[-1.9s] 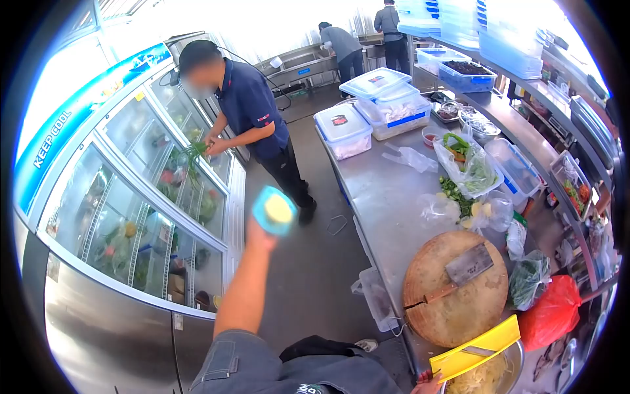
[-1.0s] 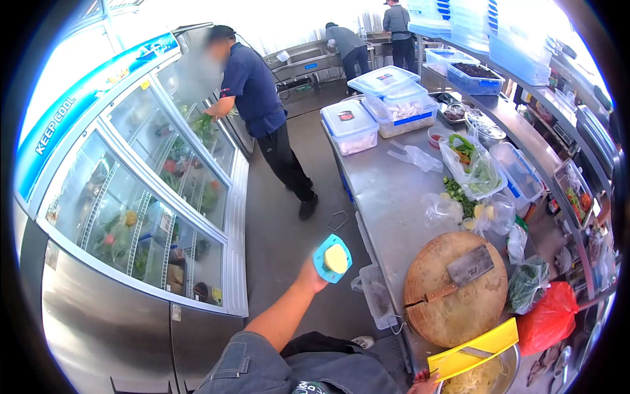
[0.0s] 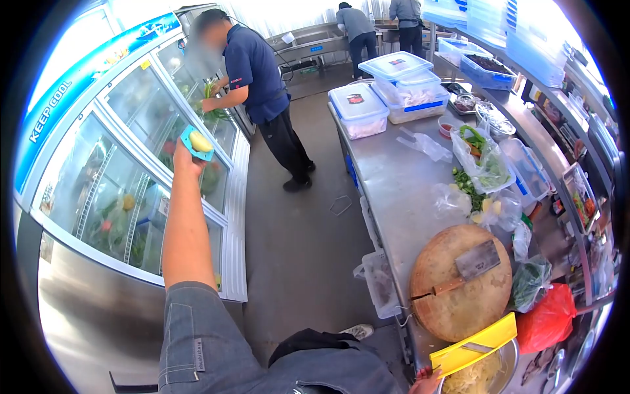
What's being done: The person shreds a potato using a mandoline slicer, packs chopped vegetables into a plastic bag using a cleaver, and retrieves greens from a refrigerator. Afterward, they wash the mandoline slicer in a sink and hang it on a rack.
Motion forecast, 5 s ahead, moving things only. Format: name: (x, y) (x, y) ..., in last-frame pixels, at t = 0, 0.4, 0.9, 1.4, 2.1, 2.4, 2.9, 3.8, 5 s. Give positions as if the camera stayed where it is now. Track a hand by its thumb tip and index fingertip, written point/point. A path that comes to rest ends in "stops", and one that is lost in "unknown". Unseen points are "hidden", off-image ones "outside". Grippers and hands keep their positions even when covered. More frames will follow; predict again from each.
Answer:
blue slicer hand guard: (197, 144) (194, 146) (198, 144) (300, 186) (466, 347) (467, 368) (485, 354) (479, 361) (484, 349)
peeled potato: (201, 142) (197, 145) (202, 143) (306, 186) hidden hidden hidden hidden (482, 352)
left hand: (182, 133)/(195, 131) (178, 135)/(193, 133) (183, 132)/(196, 132) (292, 171)/(300, 172) (474, 343)/(475, 334) (463, 373)/(476, 362) (483, 358)/(492, 349) (475, 365)/(486, 357) (493, 336)/(494, 341)

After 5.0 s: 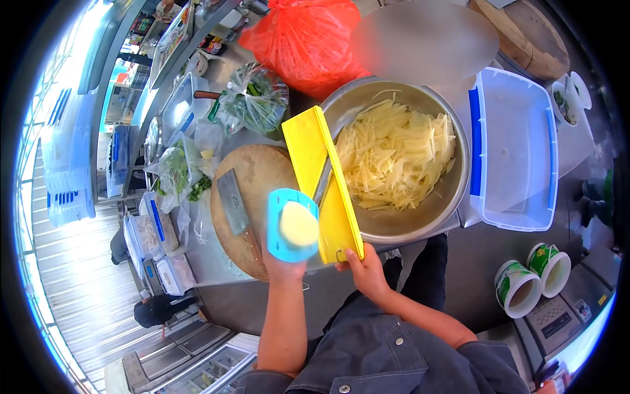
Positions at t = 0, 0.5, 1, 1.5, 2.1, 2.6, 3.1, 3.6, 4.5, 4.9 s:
blue slicer hand guard: (292, 225) (336, 217) (326, 180) (335, 217) (326, 176) (331, 212) (333, 196) (307, 232) (268, 250) (269, 245)
peeled potato: (298, 225) hidden hidden hidden hidden hidden hidden hidden (272, 252) (276, 244)
left hand: (265, 222)/(282, 205) (343, 220)/(328, 201) (334, 180)/(319, 164) (339, 219)/(325, 200) (332, 175)/(317, 161) (336, 214)/(319, 196) (338, 196)/(324, 179) (313, 233)/(297, 214) (243, 248)/(254, 229) (256, 240)/(256, 225)
right hand: (349, 250)/(346, 246) (350, 251)/(350, 249) (351, 251)/(348, 249) (354, 253)/(353, 251) (354, 251)/(354, 249) (356, 254)/(356, 253) (357, 249)/(356, 250) (353, 250)/(352, 246) (357, 248)/(355, 246) (363, 256)/(370, 250)

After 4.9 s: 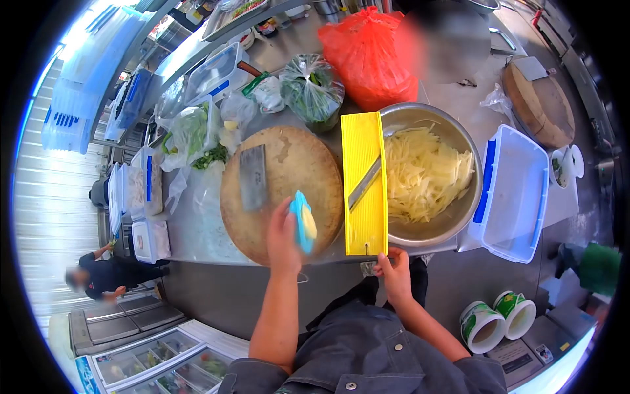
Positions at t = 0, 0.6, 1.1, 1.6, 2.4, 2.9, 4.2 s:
blue slicer hand guard: (302, 223) (325, 250) (335, 266) (340, 275) (344, 274) (291, 276) (223, 298)
peeled potato: (309, 223) (331, 253) (343, 267) hidden hidden (320, 275) (289, 272)
left hand: (292, 214)/(292, 201) (310, 237)/(323, 224) (325, 254)/(336, 239) (335, 265)/(342, 245) (338, 269)/(342, 248) (280, 274)/(286, 252) (207, 297)/(214, 279)
right hand: (382, 253)/(386, 250) (343, 285)/(358, 251) (338, 287)/(351, 252) (345, 294)/(356, 261) (344, 296)/(353, 263) (314, 290)/(319, 250) (286, 273)/(283, 260)

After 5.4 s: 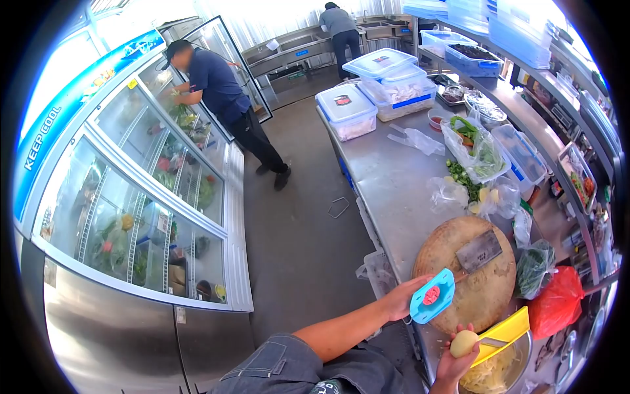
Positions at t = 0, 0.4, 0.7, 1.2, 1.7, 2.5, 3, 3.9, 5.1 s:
blue slicer hand guard: (432, 295) (431, 295) (432, 296) (432, 298) (431, 297) (431, 294) (431, 294) (433, 297) (475, 342)
peeled potato: (464, 344) (463, 343) (463, 343) (462, 345) (461, 344) (460, 343) (461, 343) (461, 344) (477, 358)
left hand: (428, 279)/(441, 278) (429, 280)/(441, 278) (429, 280)/(442, 279) (430, 282)/(442, 281) (428, 280)/(442, 279) (427, 278)/(440, 278) (427, 279)/(440, 279) (429, 280)/(442, 279) (478, 340)/(484, 324)
right hand: (480, 340)/(472, 325) (480, 339)/(471, 325) (480, 339)/(470, 325) (480, 341)/(470, 327) (479, 340)/(468, 326) (478, 339)/(468, 325) (478, 339)/(468, 325) (479, 340)/(469, 327) (492, 362)/(488, 343)

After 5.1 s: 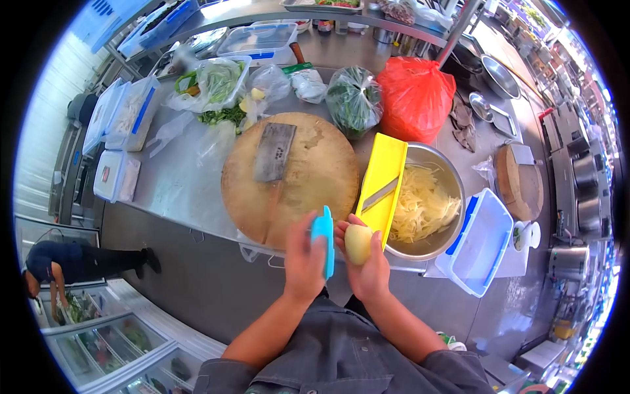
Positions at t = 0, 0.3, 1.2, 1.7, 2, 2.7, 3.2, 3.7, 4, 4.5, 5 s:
blue slicer hand guard: (323, 242) (353, 249) (358, 213) (362, 193) (363, 195) (377, 159) (377, 164) (374, 178) (365, 200) (321, 208) (334, 248)
peeled potato: (357, 243) (375, 246) hidden hidden hidden hidden hidden hidden hidden (350, 211) (341, 248)
left hand: (321, 239)/(314, 217) (363, 254)/(353, 225) (384, 222)/(389, 205) (397, 199)/(399, 184) (397, 206)/(398, 190) (406, 173)/(406, 158) (406, 178)/(408, 162) (407, 188)/(408, 173) (403, 205)/(404, 187) (338, 192)/(349, 187) (331, 231)/(340, 219)
right hand: (379, 230)/(352, 218) (378, 252)/(360, 234) (373, 248)/(369, 246) (373, 250)/(370, 247) (373, 250)/(370, 246) (376, 251)/(372, 248) (375, 253)/(371, 250) (376, 255)/(372, 251) (376, 254)/(372, 252) (375, 262)/(376, 262) (338, 268)/(354, 240)

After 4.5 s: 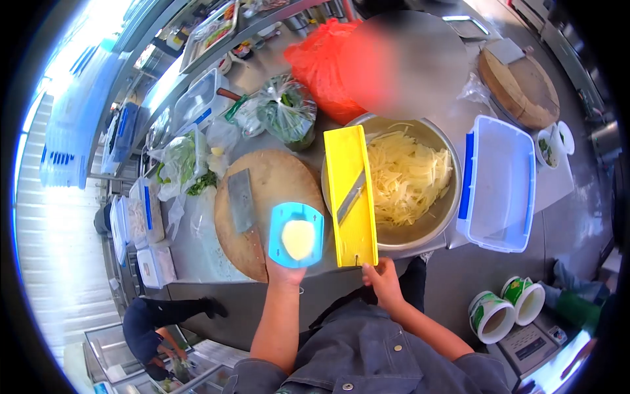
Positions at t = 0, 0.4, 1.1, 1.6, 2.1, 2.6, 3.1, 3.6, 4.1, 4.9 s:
blue slicer hand guard: (296, 234) (320, 268) (307, 268) (278, 223) (274, 227) stops
peeled potato: (298, 238) (283, 284) (275, 298) (317, 254) (197, 268) (191, 208) (196, 205) (182, 208) (197, 188) (189, 199)
yellow mandoline slicer: (350, 196) (356, 184) stops
crumpled clear plastic bag: (201, 215) (201, 215) (201, 215) (201, 215) (201, 215) (201, 215) (201, 199) (191, 212) (205, 201) (193, 206)
clear plastic bag with potato pieces: (222, 142) (222, 142) (222, 142) (222, 142) (222, 142) (222, 142) (222, 142) (217, 148) (208, 164) (193, 169)
left hand: (277, 228)/(288, 216) (282, 267)/(292, 251) (260, 277)/(267, 261) (273, 237)/(256, 225) (206, 263)/(207, 258) (203, 208)/(196, 202) (207, 206)/(206, 204) (191, 208)/(191, 207) (207, 193)/(206, 188) (177, 227)/(174, 222)
right hand: (367, 267)/(372, 264) (304, 297)/(308, 268) (288, 292)/(295, 278) (334, 240)/(333, 233) (267, 255)/(264, 246) (235, 246)/(237, 243) (196, 191)/(198, 170) (216, 173)/(214, 147) (206, 195)/(210, 176) (202, 180)/(206, 171)

